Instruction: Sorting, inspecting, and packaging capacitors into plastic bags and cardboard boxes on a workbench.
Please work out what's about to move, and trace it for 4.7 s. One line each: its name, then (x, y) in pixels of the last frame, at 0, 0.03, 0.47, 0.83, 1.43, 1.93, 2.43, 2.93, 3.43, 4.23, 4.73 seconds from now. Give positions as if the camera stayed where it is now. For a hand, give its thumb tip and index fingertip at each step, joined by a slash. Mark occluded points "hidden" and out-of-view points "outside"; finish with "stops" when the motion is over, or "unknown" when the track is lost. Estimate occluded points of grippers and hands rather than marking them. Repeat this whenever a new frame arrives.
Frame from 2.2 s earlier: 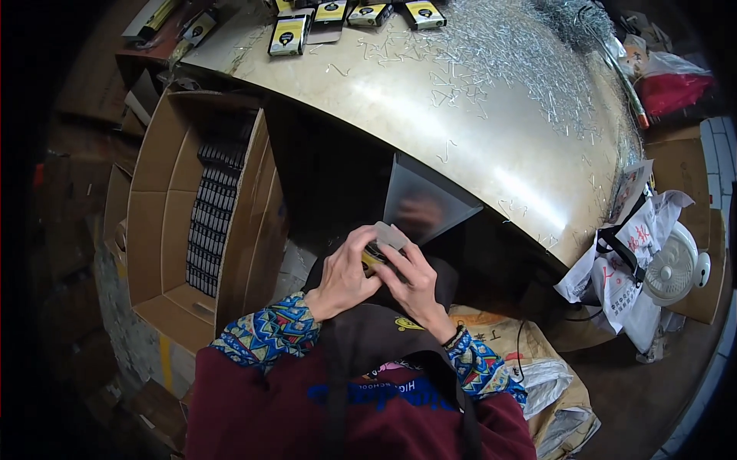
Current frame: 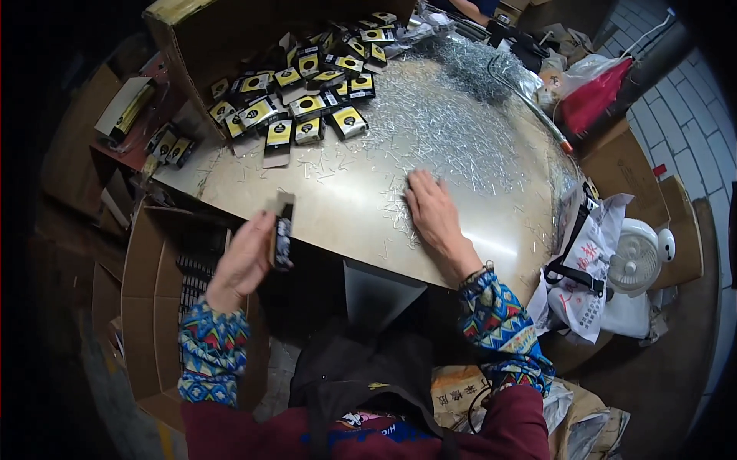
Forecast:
small black and yellow box: (281, 235) (289, 249) (355, 340) (360, 345) (352, 336) (351, 327) (360, 324) (356, 317) (350, 313) (198, 153) (185, 164)
bunch of small metal pins: (407, 209) (403, 210) (392, 239) (362, 312) hidden hidden hidden hidden hidden hidden hidden
left hand: (272, 216)/(274, 204) (276, 230)/(284, 221) (358, 332)/(356, 324) (359, 337)/(357, 324) (362, 349)/(346, 318) (368, 340)/(339, 305) (366, 327)/(353, 301) (361, 324)/(346, 295) (360, 315)/(344, 296) (208, 155)/(185, 136) (368, 116)/(353, 112)
right hand: (403, 198)/(405, 179) (404, 199)/(405, 181) (367, 221)/(369, 197) (386, 296)/(377, 272) (370, 348)/(355, 330) (354, 344)/(356, 321) (363, 326)/(365, 308) (367, 319)/(365, 305) (362, 314)/(358, 305) (383, 291)/(375, 282) (424, 168)/(428, 158)

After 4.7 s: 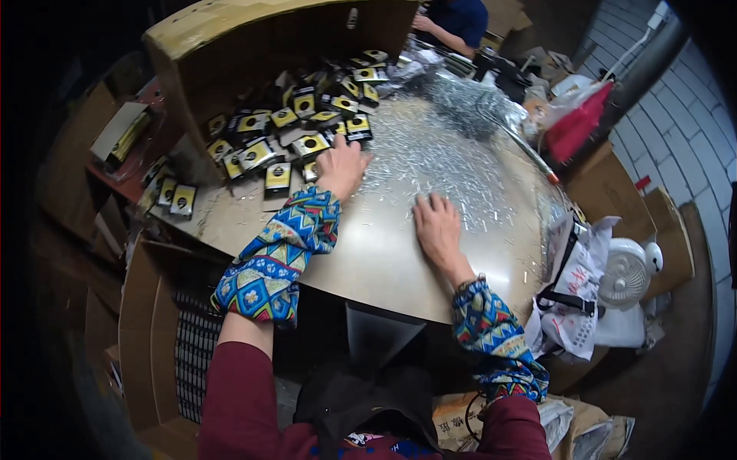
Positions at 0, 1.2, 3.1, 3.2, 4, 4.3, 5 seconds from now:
small black and yellow box: (342, 155) (353, 380) (362, 354) (362, 356) (360, 343) (365, 344) (175, 193)
bunch of small metal pins: (433, 209) (388, 290) (360, 349) (362, 350) hidden hidden hidden
left hand: (367, 158)/(352, 153) (352, 366)/(353, 358) (377, 361)/(355, 331) (378, 361)/(356, 333) (367, 348)/(351, 328) (375, 348)/(353, 323) (200, 195)/(179, 168)
right hand: (421, 209)/(425, 199) (374, 277)/(382, 253) (374, 358)/(372, 342) (373, 358)/(370, 343) (371, 347)/(370, 336) (380, 342)/(376, 335) (381, 330)/(373, 320)

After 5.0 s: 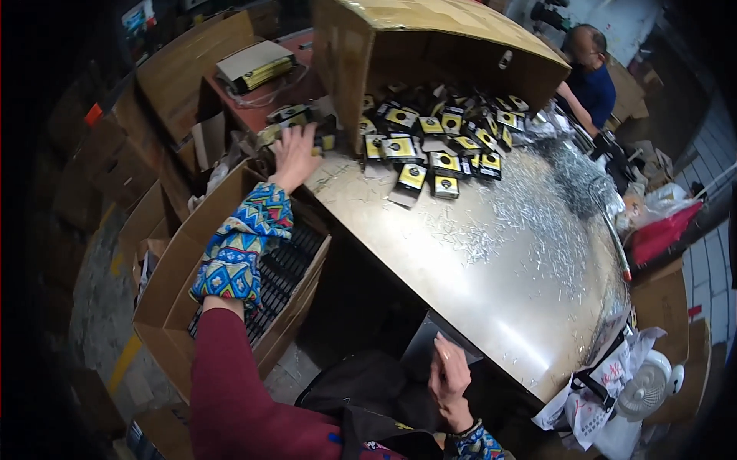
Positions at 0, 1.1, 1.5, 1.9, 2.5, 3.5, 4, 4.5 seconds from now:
small black and yellow box: (411, 178) (413, 294) (378, 375) (391, 388) (381, 380) (428, 360) (429, 352) (427, 349)
bunch of small metal pins: (478, 239) (513, 302) (491, 310) (433, 361) (379, 379) hidden hidden hidden
left hand: (322, 157)/(311, 123) (413, 263)/(422, 263) (384, 365)/(383, 358) (394, 377)/(393, 368) (383, 390)/(384, 361) (429, 368)/(429, 338) (424, 356)/(428, 334) (429, 354)/(424, 331)
right hand: (439, 350)/(439, 338) (516, 297)/(526, 281) (472, 294)/(487, 276) (442, 354)/(454, 330) (402, 394)/(408, 367) (431, 366)/(440, 354) (431, 356)/(435, 346) (433, 356)/(437, 345)

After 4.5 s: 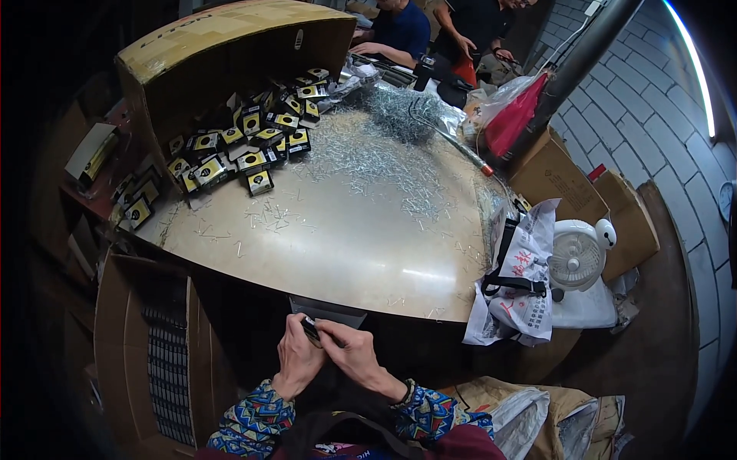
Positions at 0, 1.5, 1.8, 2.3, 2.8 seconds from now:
small black and yellow box: (310, 330) (328, 312) (324, 309) (350, 268) (154, 210)
left hand: (324, 333)/(304, 316) (334, 318)/(316, 296) (332, 316)/(316, 297) (338, 278)/(328, 256) (162, 211)/(144, 192)
right hand: (323, 333)/(320, 322) (337, 311)/(336, 298) (330, 318)/(331, 304) (366, 273)/(365, 256) (371, 278)/(374, 259)

